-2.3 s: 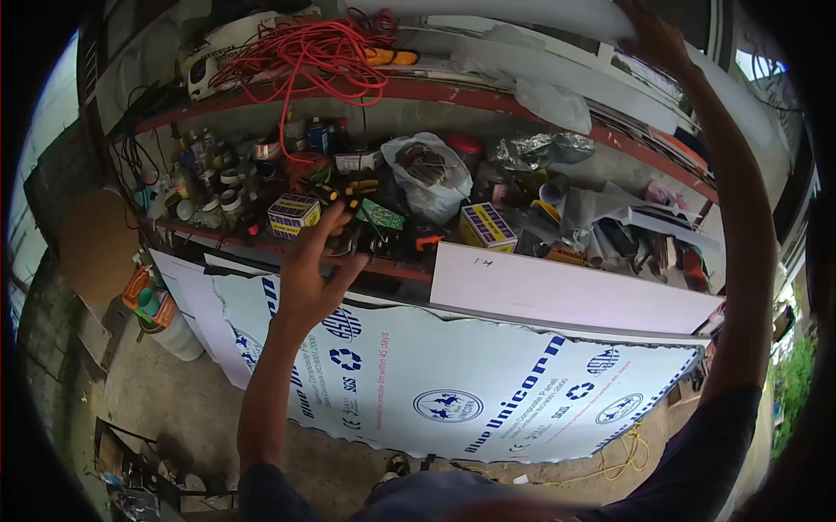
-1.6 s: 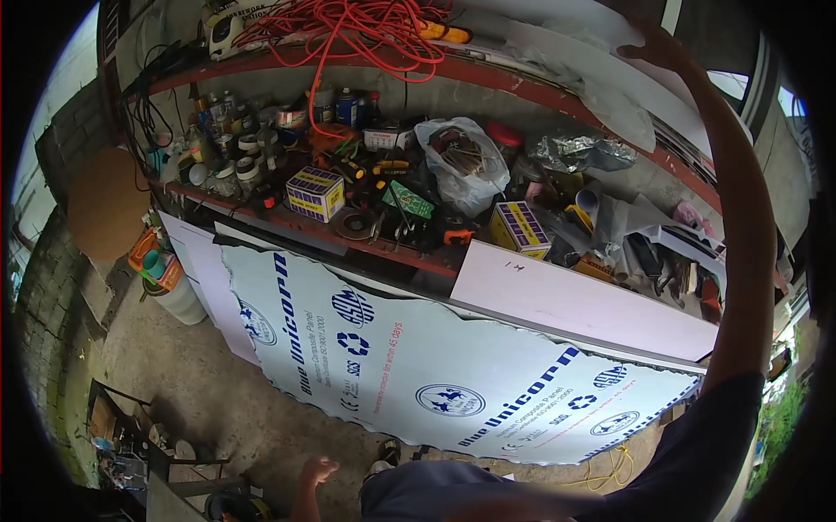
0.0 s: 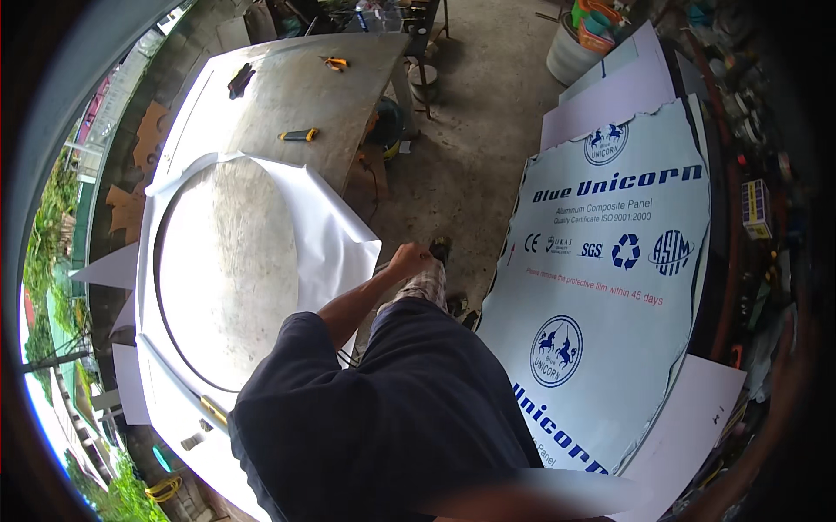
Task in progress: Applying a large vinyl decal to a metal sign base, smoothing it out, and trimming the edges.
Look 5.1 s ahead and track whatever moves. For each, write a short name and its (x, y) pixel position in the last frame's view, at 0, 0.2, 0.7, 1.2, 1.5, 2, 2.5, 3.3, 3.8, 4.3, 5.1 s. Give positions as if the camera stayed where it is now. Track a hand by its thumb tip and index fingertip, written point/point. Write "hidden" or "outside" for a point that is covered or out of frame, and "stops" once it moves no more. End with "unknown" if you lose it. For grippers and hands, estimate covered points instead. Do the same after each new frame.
cream-handled scissors: hidden hidden hidden hidden hidden hidden (621, 30) (369, 194) (304, 326) (277, 392) (301, 404)
left hand: (431, 262)/(429, 258) (427, 247)/(424, 245) (434, 179)/(430, 188) (470, 148)/(466, 155) (510, 118)/(504, 121) (507, 119)/(505, 121) (480, 112)/(478, 117) (373, 204)/(389, 202) (314, 334)/(319, 323) (283, 391)/(286, 384) (315, 437)/(328, 440)

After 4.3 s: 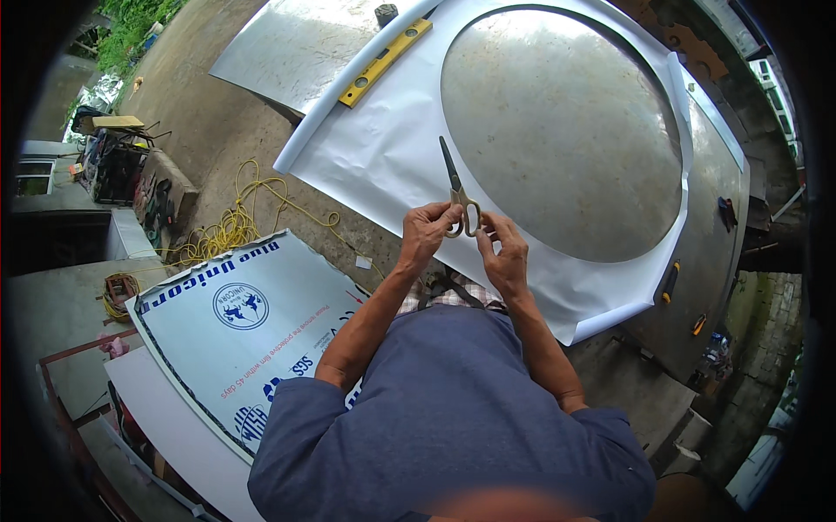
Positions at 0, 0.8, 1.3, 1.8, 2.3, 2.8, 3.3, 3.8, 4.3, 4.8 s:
cream-handled scissors: (457, 196) (417, 196) (340, 245) (327, 237) (334, 215) (334, 208) (338, 195) (338, 186) (344, 174) (355, 161)
white vinyl sheet with circular cutout: (438, 176) (438, 176) (464, 227) (471, 225) (471, 219) (472, 225) (471, 224) (473, 225) (481, 233) (488, 232)
left hand: (459, 209)/(463, 208) (361, 191)/(354, 204) (343, 196)/(347, 202) (340, 196)/(341, 200) (339, 193)/(341, 194) (336, 194)/(338, 197) (331, 188)/(334, 191) stops
right hand: (483, 233)/(484, 215) (404, 217)/(409, 214) (327, 254)/(336, 260) (314, 244)/(318, 249) (320, 223)/(324, 230) (316, 214)/(323, 224) (319, 201)/(326, 212) (322, 191)/(329, 205) (328, 175)/(334, 193) (337, 165)/(346, 185)

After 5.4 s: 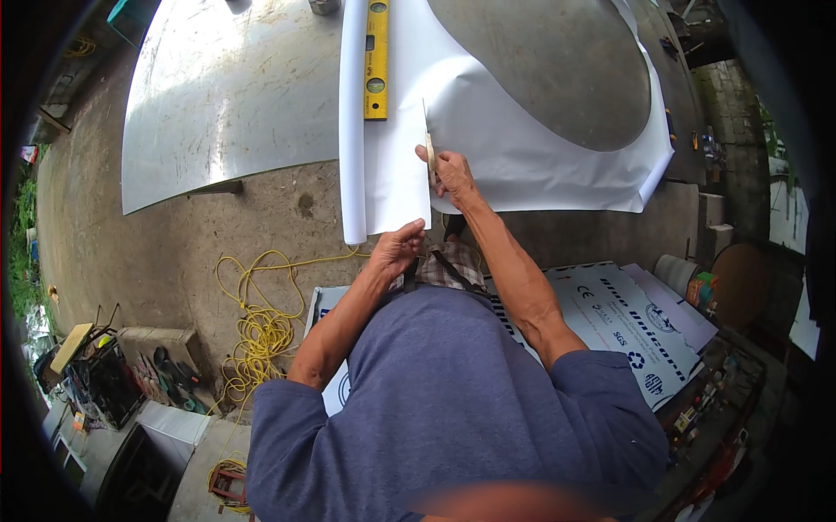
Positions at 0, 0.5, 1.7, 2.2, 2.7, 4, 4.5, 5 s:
cream-handled scissors: (428, 141) (425, 119) (416, 70) (416, 55) (413, 45) (417, 19) (421, 16) outside
white vinyl sheet with circular cutout: (529, 159) (533, 161) (530, 168) (542, 165) (543, 167) (555, 165) (562, 169) (499, 146)
roll of white vinyl: (351, 111) (351, 111) (351, 111) (351, 111) (351, 111) (351, 111) (351, 111) (359, 36)
left hand: (421, 221)/(416, 222) (420, 224)/(417, 224) (418, 232)/(414, 231) (418, 235)/(414, 232) (416, 236)/(411, 232) (412, 240)/(403, 231) (413, 237)/(404, 229) (413, 247)/(414, 255)
right hand: (419, 148)/(427, 167) (415, 126)/(425, 147) (403, 78)/(415, 102) (403, 57)/(415, 83) (400, 45)/(409, 73) (403, 15)/(407, 44) (407, 14)/(414, 36) (455, 4)/(465, 18)

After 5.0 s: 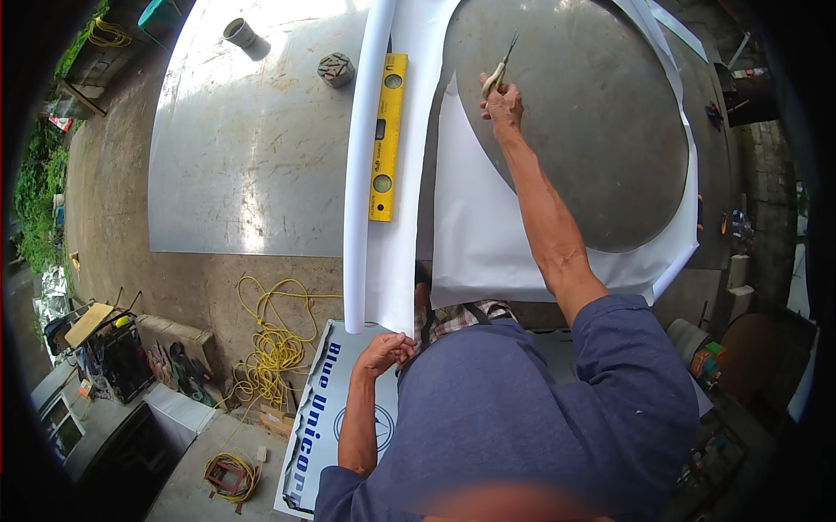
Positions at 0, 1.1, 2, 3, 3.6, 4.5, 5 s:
cream-handled scissors: (499, 72) (563, 141) (433, 64) (435, 54) (434, 39) (432, 25) (432, 16)
roll of white vinyl: (362, 137) (349, 105) (351, 85) (359, 84) stops
yellow spirit level: (387, 136) (367, 167) (377, 145) stops
left hand: (405, 338)/(407, 343) (350, 243)/(331, 235) (423, 99)/(416, 94) (422, 95)/(424, 87) (419, 92)/(421, 84) stops
right hand: (478, 80)/(490, 93) (556, 160)/(562, 155) (425, 68)/(434, 94) (421, 56)/(430, 83) (422, 40)/(431, 64) (418, 22)/(433, 46) (416, 17)/(432, 36)

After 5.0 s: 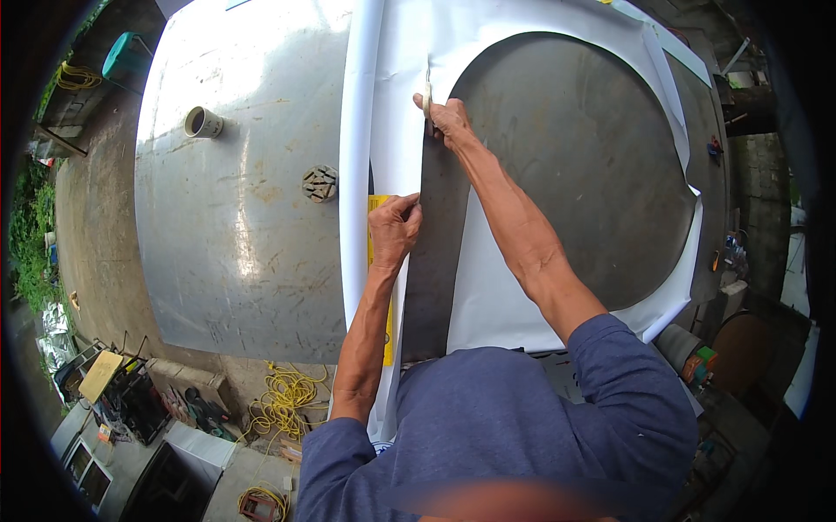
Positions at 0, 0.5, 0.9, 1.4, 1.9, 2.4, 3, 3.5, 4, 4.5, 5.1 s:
cream-handled scissors: (428, 91) (427, 79) (458, 133) (447, 85) (430, 61) (428, 58) (427, 40) (426, 32) (426, 19) (432, 11) outside
roll of white vinyl: (353, 170) (355, 172) (357, 172) (358, 171) (358, 166) (357, 163) (357, 163) (358, 162) (359, 154) (361, 148) (369, 133)
left hand: (418, 206)/(418, 196) (422, 206)/(422, 196) (410, 207)/(408, 199) (411, 205)/(409, 197) (415, 207)/(415, 200) (413, 209)/(413, 202) (416, 211)/(415, 203) (417, 213)/(415, 205) (418, 216)/(417, 207) (419, 217)/(419, 208) (424, 224)/(426, 214)
right hand: (411, 95)/(430, 115) (419, 78)/(431, 93) (463, 142)/(469, 165) (445, 72)/(449, 107) (423, 57)/(427, 84) (414, 57)/(423, 80) (412, 37)/(423, 62) (411, 32)/(423, 52) (412, 18)/(425, 39) (416, 10)/(431, 27) outside/(437, 6)

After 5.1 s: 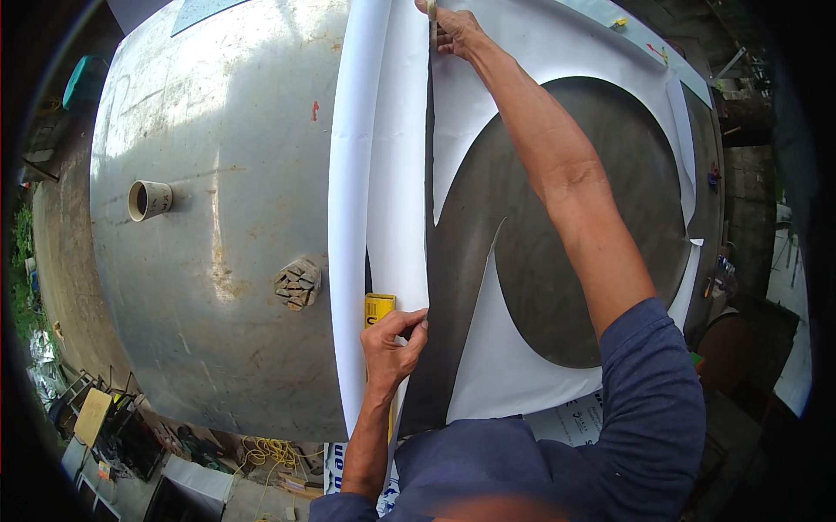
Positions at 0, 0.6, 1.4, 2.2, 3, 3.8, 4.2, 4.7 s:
cream-handled scissors: (432, 16) (446, 5) (452, 4) (621, 285) stops
white vinyl sheet with circular cutout: (503, 365) (503, 365) (503, 365) (511, 372) (509, 357) (598, 384) (691, 109) (593, 112)
roll of white vinyl: (347, 215) (356, 205) (357, 204) (349, 292) stops
left hand: (421, 323)/(423, 311) (427, 325)/(430, 315) (427, 324)/(431, 314) (468, 411)/(491, 388) (449, 411)/(467, 393) (473, 416)/(468, 413) outside (454, 145)/(384, 115)
right hand: (413, 4)/(429, 24) outside/(435, 9) outside/(447, 9) (614, 290)/(620, 289) (634, 354)/(632, 352) (767, 331)/(765, 319) (772, 155)/(763, 129) (685, 207)/(689, 200)

